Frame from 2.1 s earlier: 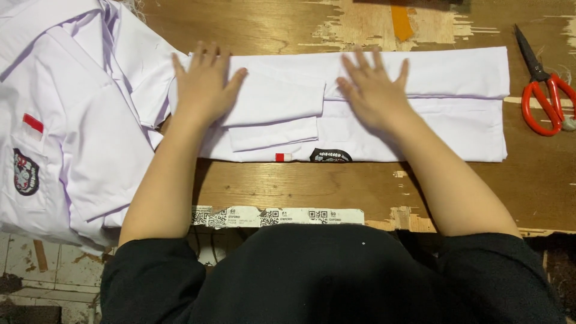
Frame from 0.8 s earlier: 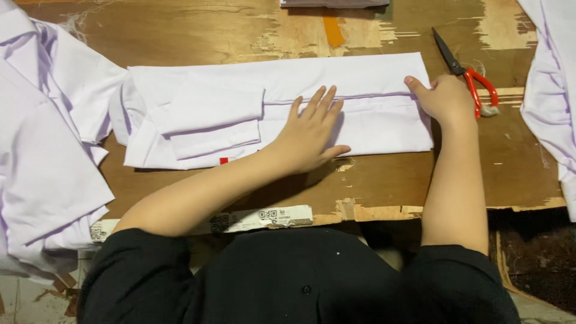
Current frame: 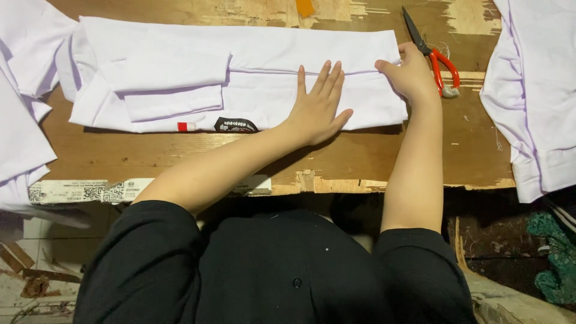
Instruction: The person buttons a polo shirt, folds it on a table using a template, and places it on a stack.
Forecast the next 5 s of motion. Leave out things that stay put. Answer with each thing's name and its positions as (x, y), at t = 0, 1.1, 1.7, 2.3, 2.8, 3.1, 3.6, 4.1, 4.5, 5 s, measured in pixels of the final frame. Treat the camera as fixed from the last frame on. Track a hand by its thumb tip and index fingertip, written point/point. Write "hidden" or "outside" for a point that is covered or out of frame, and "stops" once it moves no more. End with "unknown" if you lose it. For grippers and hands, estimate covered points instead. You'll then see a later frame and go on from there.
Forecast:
white collared shirt: (239, 79) (217, 73) (217, 79) (244, 117) (240, 150) (240, 144) (246, 141) (251, 135) (254, 142) (256, 148)
left hand: (352, 110)/(342, 71) (335, 144)/(343, 110) (227, 138)/(201, 92) (176, 81)/(179, 61) (205, 216)/(200, 201) (203, 233)/(201, 210) (208, 191)/(196, 166) (212, 233)/(203, 227) (212, 233)/(214, 228) (214, 228)/(213, 227)
right hand: (379, 62)/(391, 55) (347, 40)/(343, 20) (335, 41)/(329, 27) (350, 168)/(356, 156) (319, 189)/(311, 164) (308, 184)/(307, 172) (315, 160)/(321, 143) (338, 214)/(342, 203) (344, 203)/(348, 197) (335, 196)/(348, 183)

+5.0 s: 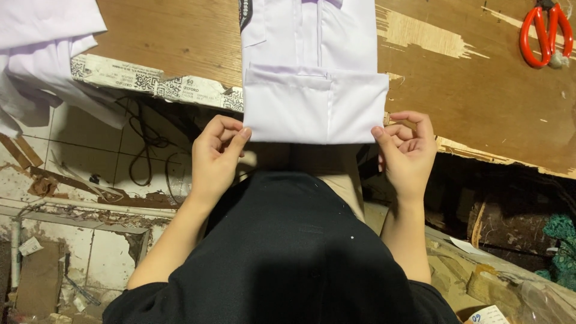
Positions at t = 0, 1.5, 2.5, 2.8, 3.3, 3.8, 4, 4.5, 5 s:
white collared shirt: (311, 52) (302, 54) (303, 55) (301, 55) (298, 54) (298, 54) (303, 57) (303, 64) (306, 82)
left hand: (249, 131)/(248, 130) (244, 66)/(248, 59) (298, 82)/(301, 79) (300, 84)/(299, 80) (297, 74)/(299, 75) (296, 135)/(292, 101) (256, 161)/(269, 117) (246, 173)/(269, 141) (241, 158)/(262, 145)
right hand: (378, 128)/(394, 117) (368, 65)/(379, 55) (327, 111)/(316, 99) (330, 95)/(322, 89) (319, 66)/(321, 70) (368, 101)/(365, 87) (347, 166)/(362, 106) (379, 161)/(351, 138) (364, 159)/(356, 141)

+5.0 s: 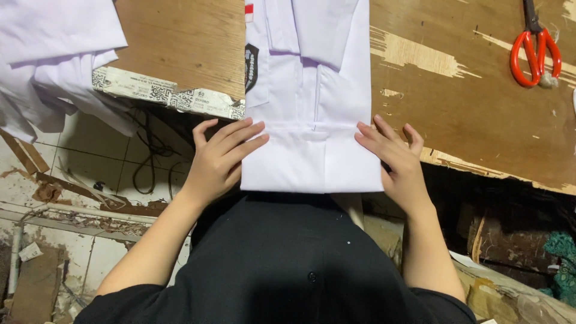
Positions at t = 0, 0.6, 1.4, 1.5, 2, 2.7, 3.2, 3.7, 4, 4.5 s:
white collared shirt: (310, 83) (332, 32) (308, 15) (309, 15) (308, 16) (314, 16) (320, 16) (320, 13) (318, 6) (321, 6)
left hand: (248, 151)/(268, 139) (227, 23)/(225, 42) outside outside outside outside outside outside outside (257, 56)/(249, 56)
right hand: (362, 156)/(355, 139) (437, 39)/(433, 23) outside outside outside outside (380, 50)/(373, 40) (374, 69)/(372, 76) (376, 76)/(374, 78) (372, 82)/(368, 80)

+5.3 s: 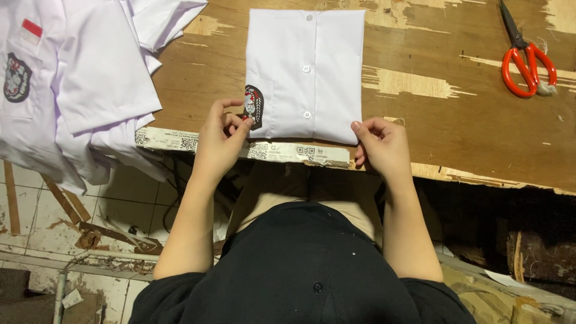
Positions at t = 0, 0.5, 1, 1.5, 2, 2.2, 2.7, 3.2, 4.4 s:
left hand: (249, 121)/(241, 106) (258, 49)/(245, 48) (255, 17)/(250, 33) (259, 35)/(270, 31) (256, 35)/(258, 24) (255, 42)/(259, 44) (274, 49)/(276, 33) (243, 6)/(269, 22) (259, 19)/(262, 34)
right hand: (355, 123)/(353, 131) (365, 59)/(364, 75) (358, 41)/(363, 55) (360, 40)/(362, 53) (359, 41)/(362, 50) (359, 43)/(362, 50) (359, 43)/(362, 52) (360, 42)/(363, 50) (363, 35)/(370, 40)

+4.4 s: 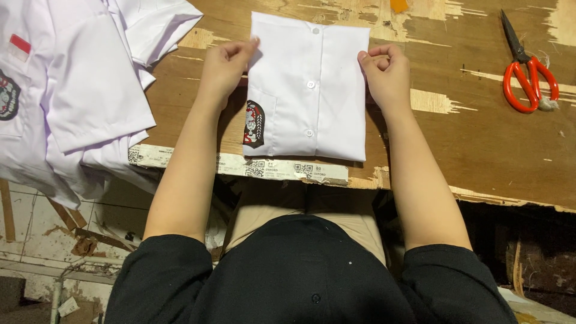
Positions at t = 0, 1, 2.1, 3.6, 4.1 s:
white collared shirt: (306, 88) (312, 84) (312, 84) (354, 65) (354, 76)
left hand: (258, 40)/(261, 53) (309, 64)/(311, 26) (315, 105)/(306, 74) (432, 60)/(408, 74) (305, 106)/(291, 84)
right hand: (363, 54)/(369, 58) (310, 64)/(320, 31) (303, 114)/(324, 81) (417, 103)/(425, 69) (398, 114)/(406, 115)

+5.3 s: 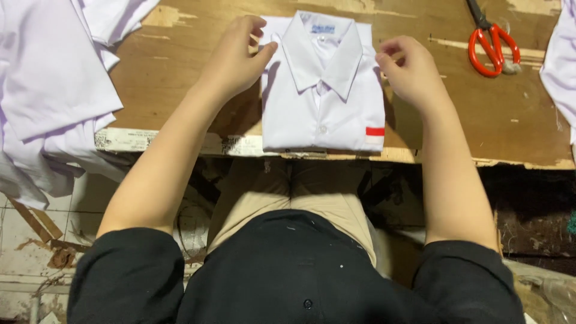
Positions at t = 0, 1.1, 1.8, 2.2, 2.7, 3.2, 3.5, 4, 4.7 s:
white collared shirt: (322, 86) (321, 98) (322, 98) (320, 96) (317, 94) (313, 90) stops
left hand: (273, 44)/(265, 28) (267, 69)/(267, 70) (259, 55)/(255, 45) (277, 48)/(277, 51) (274, 48)/(272, 50) (265, 48)/(249, 70) (268, 63)/(262, 80) (264, 65)/(255, 51) (265, 57)/(264, 42)
right hand: (382, 55)/(379, 51) (368, 58)/(369, 70) (375, 45)/(378, 54) (362, 60)/(363, 62) (357, 52)/(359, 57) (366, 47)/(372, 62) (366, 68)/(375, 82) (364, 67)/(374, 73) (364, 63)/(368, 68)

